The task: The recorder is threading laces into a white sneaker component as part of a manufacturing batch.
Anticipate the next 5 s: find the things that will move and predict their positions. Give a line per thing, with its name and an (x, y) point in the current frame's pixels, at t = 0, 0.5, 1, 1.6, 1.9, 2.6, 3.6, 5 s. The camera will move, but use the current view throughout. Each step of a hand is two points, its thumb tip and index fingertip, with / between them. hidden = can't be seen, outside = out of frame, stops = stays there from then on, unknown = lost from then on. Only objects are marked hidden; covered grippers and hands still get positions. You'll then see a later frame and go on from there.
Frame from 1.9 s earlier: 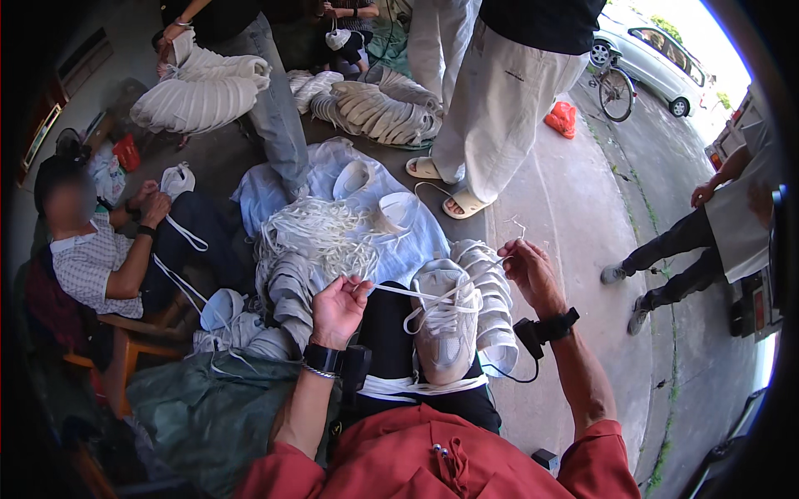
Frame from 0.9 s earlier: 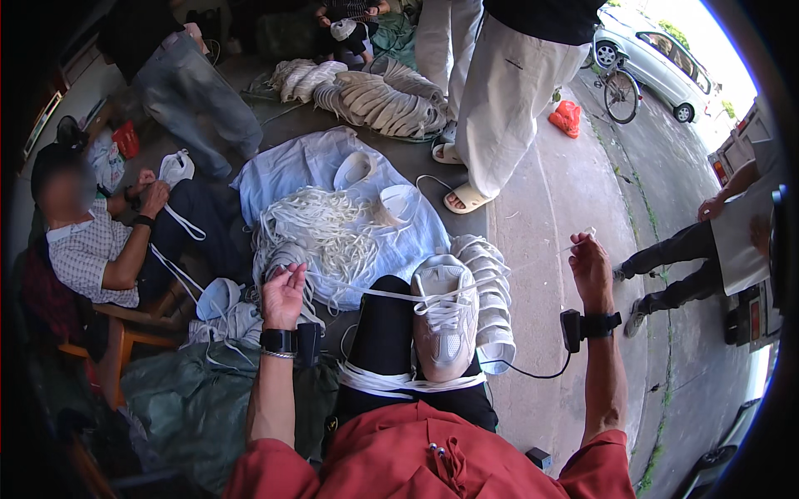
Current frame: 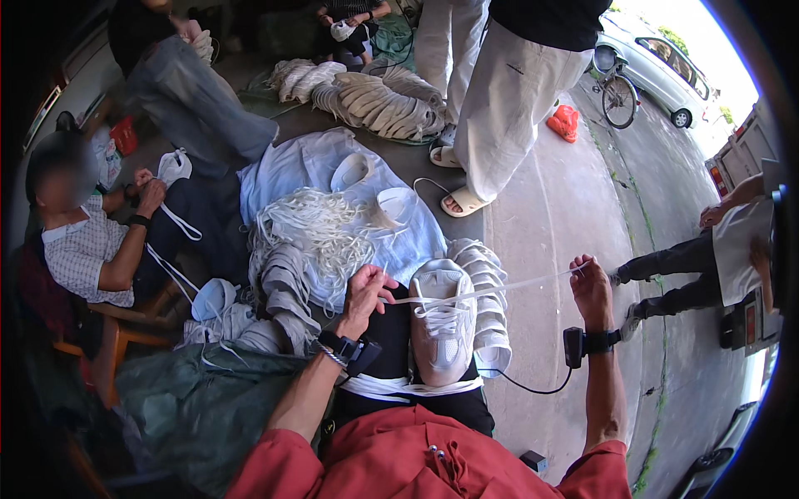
left hand: (381, 275)/(383, 279) (235, 307)/(238, 308) (385, 286)/(385, 288) (411, 307)/(410, 312) (411, 302)/(408, 305) (416, 299)/(410, 301) (407, 304)/(416, 295) (408, 313)/(410, 303)
right hand: (596, 257)/(588, 258) (628, 257)/(620, 254) (629, 268)/(623, 270) (609, 307)/(605, 306) (597, 313)/(591, 312) (468, 306)/(465, 313) (464, 299)/(456, 281) (458, 303)/(453, 297)

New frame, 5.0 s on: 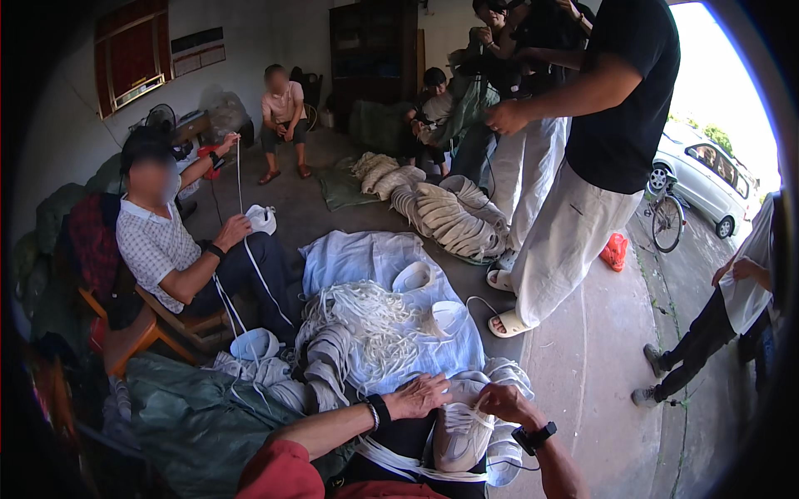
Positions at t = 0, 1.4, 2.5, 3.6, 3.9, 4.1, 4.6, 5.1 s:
left hand: (439, 406)/(443, 398) (451, 396)/(443, 394) (476, 395)/(474, 394) (402, 388)/(399, 387) (415, 399)/(413, 403) stops

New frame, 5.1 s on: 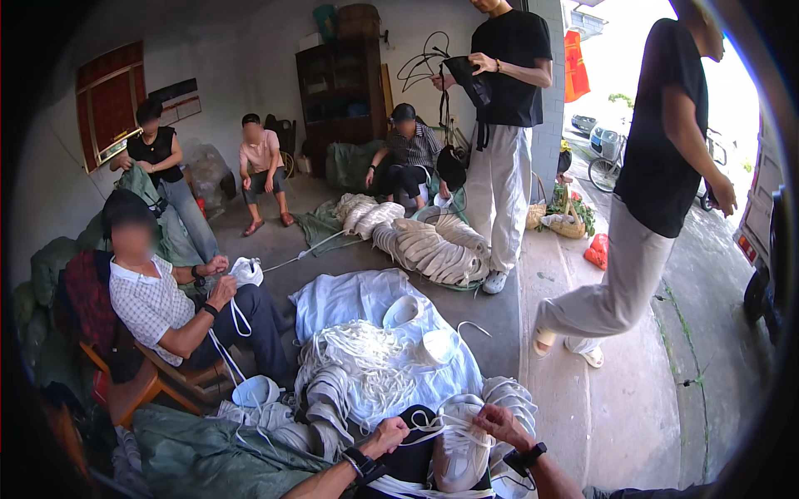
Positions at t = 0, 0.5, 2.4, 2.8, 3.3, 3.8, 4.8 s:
left hand: (409, 430)/(407, 433) (408, 430)/(406, 433) (408, 430)/(406, 432) (408, 430)/(406, 432) (396, 414)/(395, 416) (424, 412)/(422, 414) (366, 392)/(370, 395)
right hand: (475, 420)/(480, 424) (474, 420)/(479, 424) (475, 420)/(477, 423) (475, 419)/(477, 423) (490, 402)/(487, 402) (425, 441)/(424, 433) (486, 394)/(475, 404)

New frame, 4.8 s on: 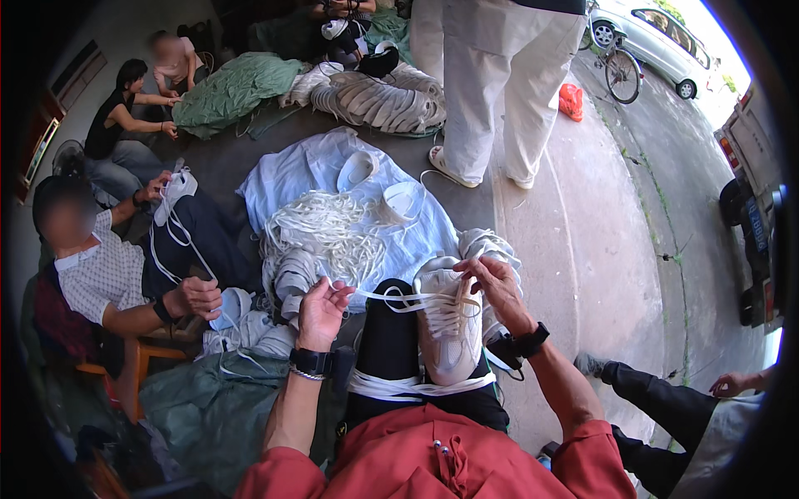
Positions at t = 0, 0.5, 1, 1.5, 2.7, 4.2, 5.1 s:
left hand: (325, 280)/(330, 283) (388, 271)/(395, 270) (404, 288)/(409, 291) (411, 299)/(411, 306) (417, 296)/(414, 300) (418, 301)/(411, 303) (416, 300)/(421, 283)
right hand: (472, 260)/(460, 273) (559, 243)/(546, 251) (570, 238)/(557, 243) (554, 260)/(543, 261) (480, 292)/(478, 292) (472, 296)/(466, 277) (472, 297)/(459, 280)

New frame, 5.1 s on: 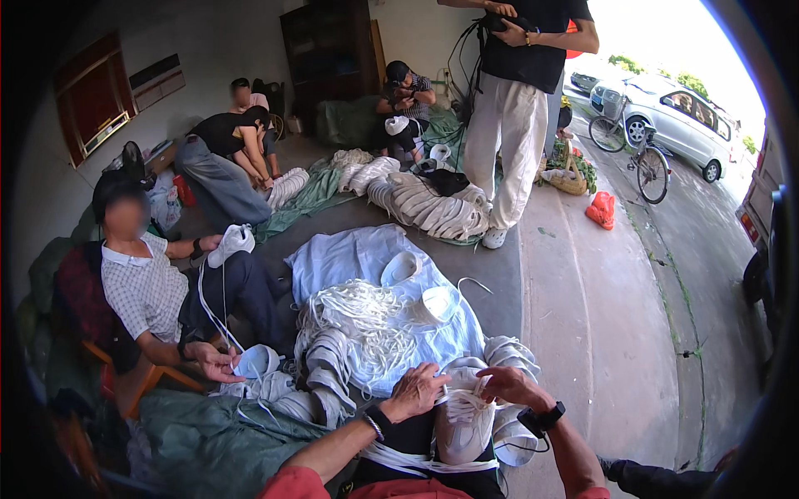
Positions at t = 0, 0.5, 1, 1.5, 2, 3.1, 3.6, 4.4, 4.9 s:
left hand: (439, 389)/(446, 376) (445, 384)/(440, 383) (468, 394)/(468, 386) (476, 381)/(470, 378) (479, 385)/(479, 386) (440, 362)/(436, 364) (459, 353)/(457, 356) (471, 453)/(481, 442) (448, 392)/(447, 388)
right hand: (487, 391)/(478, 377) (493, 393)/(481, 379) (486, 393)/(481, 380) (486, 393)/(483, 384) (487, 393)/(485, 384) (491, 361)/(483, 357) (464, 372)/(450, 376) (465, 344)/(458, 358) (483, 383)/(484, 376)

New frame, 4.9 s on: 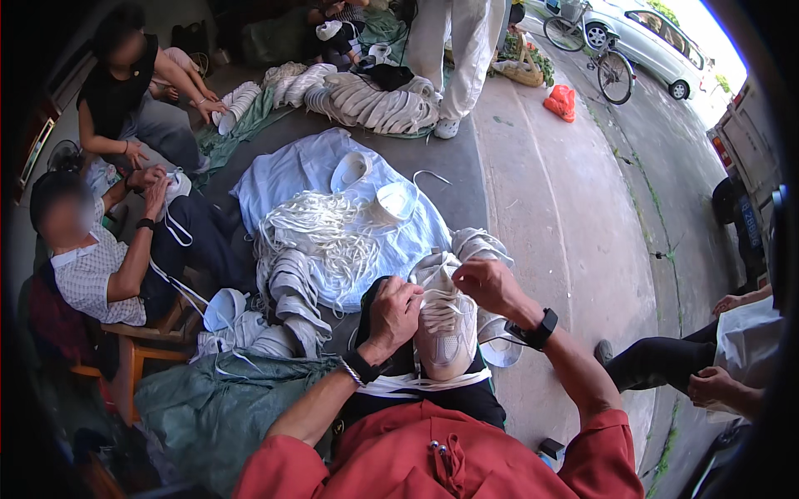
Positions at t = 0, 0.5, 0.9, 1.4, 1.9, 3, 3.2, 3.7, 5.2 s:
white sneaker upper: (446, 318) (444, 318) (445, 316) (445, 317) (442, 318) (496, 264) (497, 266) (456, 319) (502, 362)
white shoelace: (441, 303) (439, 304) (440, 301) (441, 301) (439, 303) (515, 252) (521, 250) (453, 302) hidden
left hand: (421, 297)/(419, 294) (415, 296)/(413, 293) (397, 294)/(397, 291) (413, 304)/(415, 310) (404, 310)/(411, 309) (416, 315)/(424, 318) (418, 308)/(428, 313) (433, 313)/(437, 314) (433, 322)/(426, 294)
right hand: (459, 282)/(459, 274) (459, 286)/(461, 285) (461, 263)/(461, 255) (453, 265)/(445, 256) (453, 266)/(446, 255) (502, 278)/(499, 262) (508, 255)/(499, 243) (476, 267)/(464, 264) (501, 354)/(493, 363)

